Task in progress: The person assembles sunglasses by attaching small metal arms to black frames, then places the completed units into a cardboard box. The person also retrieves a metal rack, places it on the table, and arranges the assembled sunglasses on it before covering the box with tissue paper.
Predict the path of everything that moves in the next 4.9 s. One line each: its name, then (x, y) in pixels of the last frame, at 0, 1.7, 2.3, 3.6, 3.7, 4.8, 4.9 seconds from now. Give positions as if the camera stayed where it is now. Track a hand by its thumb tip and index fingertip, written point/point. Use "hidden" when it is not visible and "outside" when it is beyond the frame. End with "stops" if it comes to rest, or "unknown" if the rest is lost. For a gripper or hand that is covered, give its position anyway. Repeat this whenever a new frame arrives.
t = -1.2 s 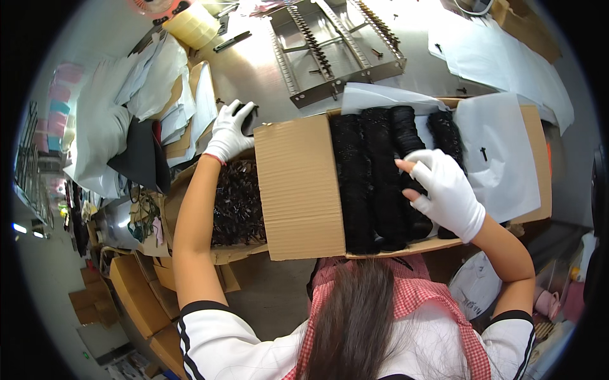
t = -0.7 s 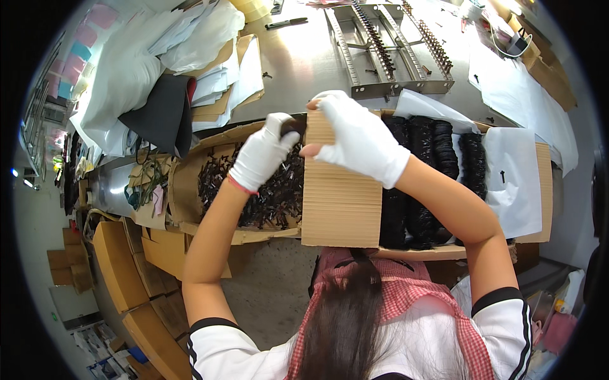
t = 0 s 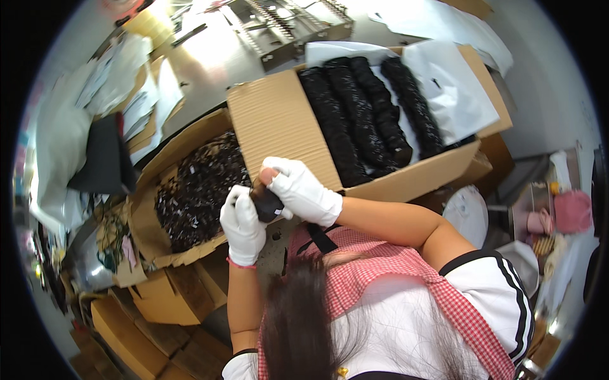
small stack of dark lenses: (267, 202) (414, 148) stops
metal rack: (284, 21) (284, 21) (283, 18) (154, 178) (156, 175) (343, 107) (353, 107)
orange and blue tape dispenser: (496, 94) (496, 94) (496, 94) (496, 94) (496, 93) (494, 88) (504, 107)
left hand: (240, 188)/(252, 197) (301, 164)/(253, 138) (348, 159)/(325, 130) (149, 201)/(120, 170) (158, 197)/(130, 163) (320, 120)/(334, 51) (331, 116)/(350, 51)
right hand: (258, 170)/(264, 188) (402, 145)/(397, 132) (304, 45)/(306, 39) (257, 36)/(257, 51) (202, 85)/(207, 94) (518, 95)/(503, 94) (513, 89)/(501, 89)

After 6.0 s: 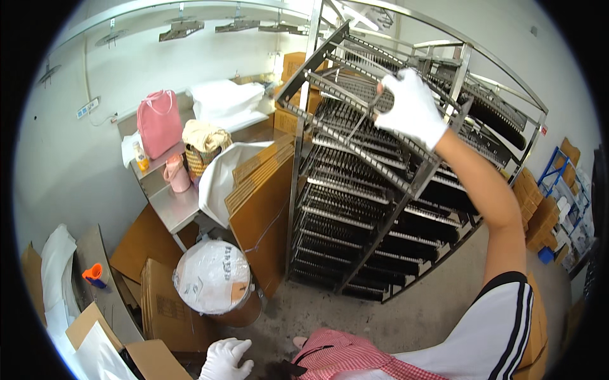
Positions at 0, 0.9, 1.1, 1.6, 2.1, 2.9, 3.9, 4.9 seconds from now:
white tissue paper sheet: (109, 368) (109, 368) (109, 368) (109, 368) (105, 371) outside outside outside
left hand: (250, 362)/(249, 342) outside outside outside outside outside outside outside

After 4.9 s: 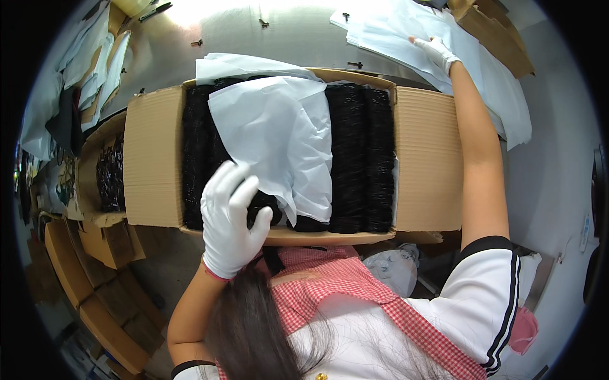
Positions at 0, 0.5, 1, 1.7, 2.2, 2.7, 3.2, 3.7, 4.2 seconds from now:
white tissue paper sheet: (281, 142) (289, 146) hidden hidden hidden (309, 177) stops
white tissue paper sheet: (423, 47) (416, 17) (279, 142) (297, 163) (292, 147) (280, 140) (282, 133) (282, 109) (279, 111)
left hand: (262, 207)/(253, 180) (307, 208)/(295, 172) (249, 220)/(241, 207) (324, 238)/(306, 219) (294, 203)/(300, 182) (295, 201)/(287, 190) (291, 213)/(285, 203) (314, 197)/(305, 156) (319, 177)/(295, 126)
right hand: (410, 41)/(427, 40) (422, 17)/(423, 14) (343, 165)/(339, 161) (305, 128)/(302, 113) (298, 124)/(301, 100) (302, 94)/(300, 85) (281, 95)/(278, 78) (407, 63)/(410, 50) (422, 40)/(424, 40)

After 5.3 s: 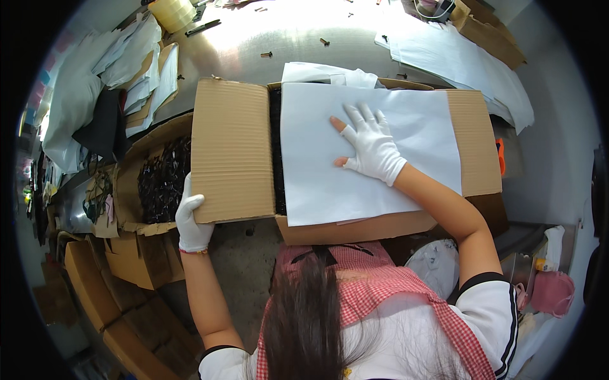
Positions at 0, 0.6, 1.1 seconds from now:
white tissue paper sheet: (366, 154) (388, 148) (392, 147)
cardboard box with flaps: (357, 160) (372, 156) (367, 170)
left hand: (199, 196)/(205, 163) (303, 221)/(327, 199) (290, 228)/(309, 213)
right hand: (336, 158)/(335, 115) (401, 118)/(411, 100) (467, 151)/(469, 130)

